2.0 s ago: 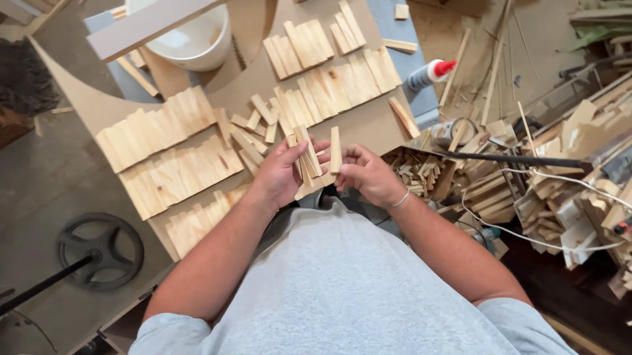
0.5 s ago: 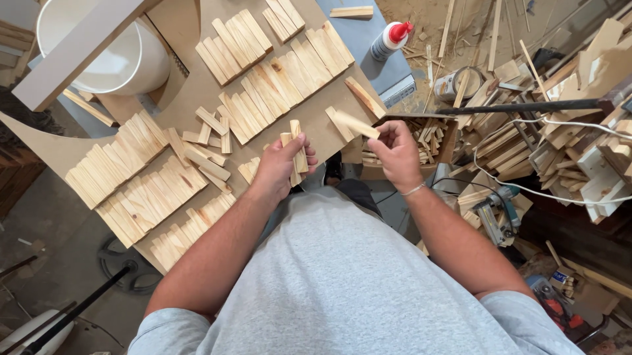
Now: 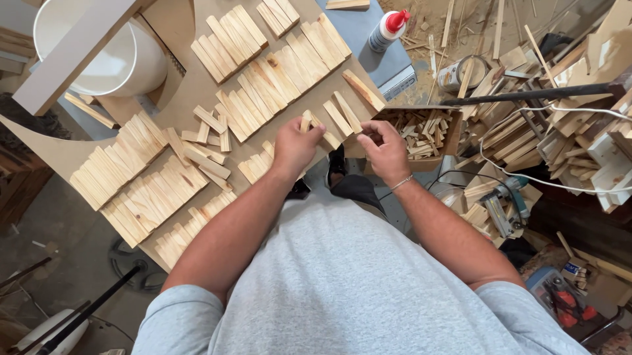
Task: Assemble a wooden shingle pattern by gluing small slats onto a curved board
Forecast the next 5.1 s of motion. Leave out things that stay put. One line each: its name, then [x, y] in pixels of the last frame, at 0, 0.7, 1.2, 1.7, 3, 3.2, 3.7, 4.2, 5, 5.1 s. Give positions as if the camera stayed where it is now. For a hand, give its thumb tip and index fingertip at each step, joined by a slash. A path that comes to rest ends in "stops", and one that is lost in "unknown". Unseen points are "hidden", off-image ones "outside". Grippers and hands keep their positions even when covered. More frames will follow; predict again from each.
pale wooden slat: [324, 132] [328, 122] [328, 121] [328, 120] [321, 127] [321, 127] [339, 117] stops
left hand: [323, 128]/[317, 132] [321, 129]/[312, 126] [329, 136]/[325, 110] [327, 136]/[323, 113] [325, 142]/[315, 127] [308, 121]/[296, 111] [335, 132]/[336, 111] [336, 133]/[336, 119] stops
right hand: [359, 134]/[363, 123] [364, 132]/[365, 123] [357, 133]/[356, 118] [359, 129]/[356, 115] [333, 151]/[342, 142] [327, 147]/[339, 139] [361, 127]/[369, 113] [369, 120]/[367, 111] stops

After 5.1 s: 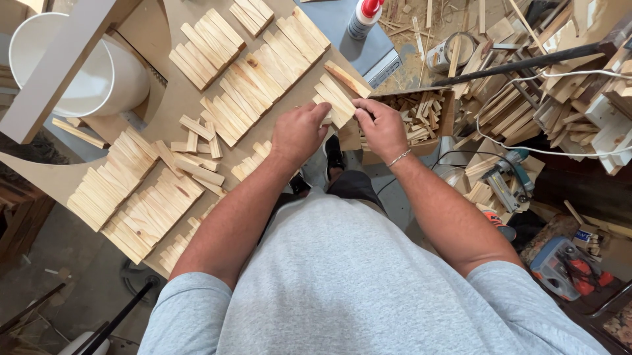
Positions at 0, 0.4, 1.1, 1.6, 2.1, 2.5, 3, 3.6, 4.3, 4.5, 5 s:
pale wooden slat: hidden [324, 142] [325, 133] [324, 119] [323, 117] [323, 117] [323, 117] hidden hidden hidden hidden
pale wooden slat: hidden hidden hidden hidden [300, 144] [315, 141] [316, 125] stops
short wooden slat: hidden hidden hidden hidden hidden hidden hidden hidden [220, 146] [242, 155] [294, 141]
left hand: [326, 126]/[327, 110] [325, 152]/[338, 122] [322, 128]/[318, 125] [317, 120]/[312, 116] [297, 118]/[310, 120] [297, 122]/[306, 121] [215, 123]/[217, 124] [185, 149]/[186, 107] [207, 164]/[219, 152] [231, 173]/[236, 161] [278, 164]/[263, 156]
right hand: [358, 109]/[352, 100] [328, 140]/[316, 131] [344, 135]/[332, 147] [333, 135]/[331, 143] [319, 157]/[325, 148] [330, 145]/[330, 146] [320, 145]/[326, 144] [254, 166]/[256, 162] [229, 152]/[215, 127] [234, 141]/[225, 133] [291, 130]/[284, 126]

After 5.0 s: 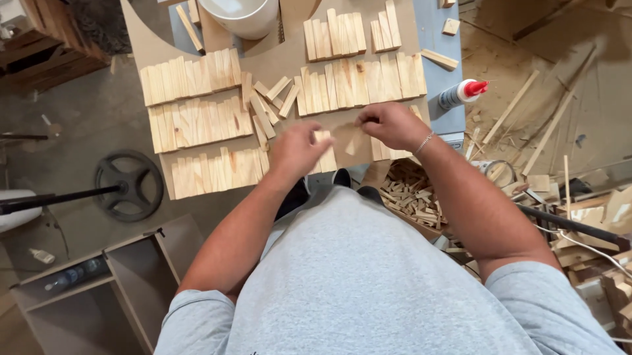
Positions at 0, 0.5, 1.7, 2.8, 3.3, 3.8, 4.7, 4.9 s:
short wooden slat: [354, 138] [359, 144] [368, 141] stops
short wooden slat: hidden hidden [285, 82] [285, 82] [284, 80] [299, 89] [321, 160] [335, 150]
left hand: [334, 144]/[324, 132] [287, 110]/[279, 107] [361, 157]/[356, 147] [374, 157]/[373, 149] [296, 106]/[285, 97] [301, 107]/[300, 85] [317, 153]/[317, 155] [305, 136]/[304, 137]
right hand: [362, 126]/[358, 121] [364, 143]/[363, 138] [371, 151]/[377, 151] [277, 258]/[276, 256] [373, 170]/[371, 162] [341, 164]/[341, 153] [330, 174]/[338, 169] [339, 166]/[349, 168]

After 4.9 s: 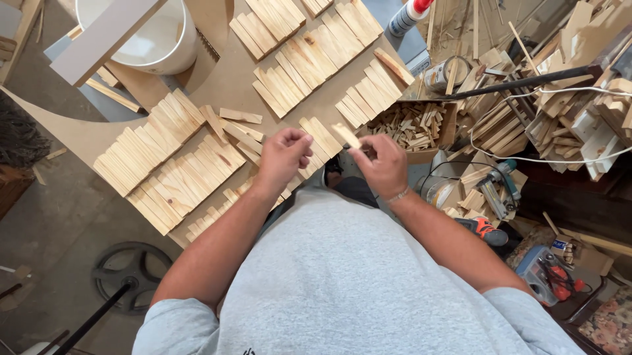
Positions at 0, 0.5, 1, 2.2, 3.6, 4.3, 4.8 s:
short wooden slat: [346, 136] [343, 122] [339, 123] hidden hidden hidden hidden
pale wooden slat: [244, 139] [244, 139] [255, 136] [373, 106] [403, 57] stops
brown-streaked wooden slat: [394, 66] [394, 66] [394, 66] [394, 66] [397, 61] outside outside
left hand: [308, 139]/[306, 141] [229, 137]/[232, 142] [237, 143]/[235, 129] [355, 94]/[354, 106] [387, 62]/[387, 58] [340, 111]/[337, 114] [293, 129]/[293, 131]
right hand: [352, 148]/[361, 144] [344, 136]/[359, 131] [290, 149]/[288, 140] [391, 117]/[394, 102] [403, 79]/[418, 78] outside outside

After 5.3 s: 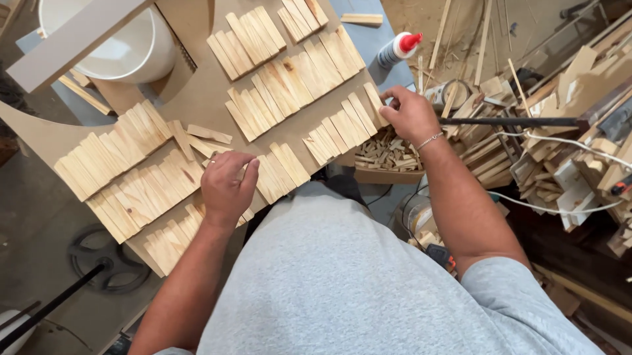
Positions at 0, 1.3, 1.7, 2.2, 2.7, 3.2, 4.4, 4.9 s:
pale wooden slat: [375, 104] [364, 115] [356, 120] [348, 125] stops
row of wooden slats: [340, 131] [337, 132] [332, 136] [319, 147] [326, 141] stops
pale wooden slat: [183, 140] [183, 140] [183, 140] [183, 140] [183, 140] [179, 135] [282, 148] hidden
short wooden slat: hidden hidden hidden hidden [197, 148] [200, 151] [368, 105] hidden
left hand: [257, 159]/[256, 160] [205, 168]/[206, 169] [194, 178]/[195, 180] [200, 180]/[198, 174] [216, 184]/[218, 180] [192, 144]/[178, 152] [290, 160]/[282, 138] [334, 137]/[339, 121]
right hand: [383, 111]/[383, 100] [368, 118]/[366, 107] [358, 125]/[357, 114] [348, 132]/[347, 122] [348, 127]/[351, 113] [206, 160]/[207, 147] [371, 122]/[373, 112] [380, 119]/[373, 110]

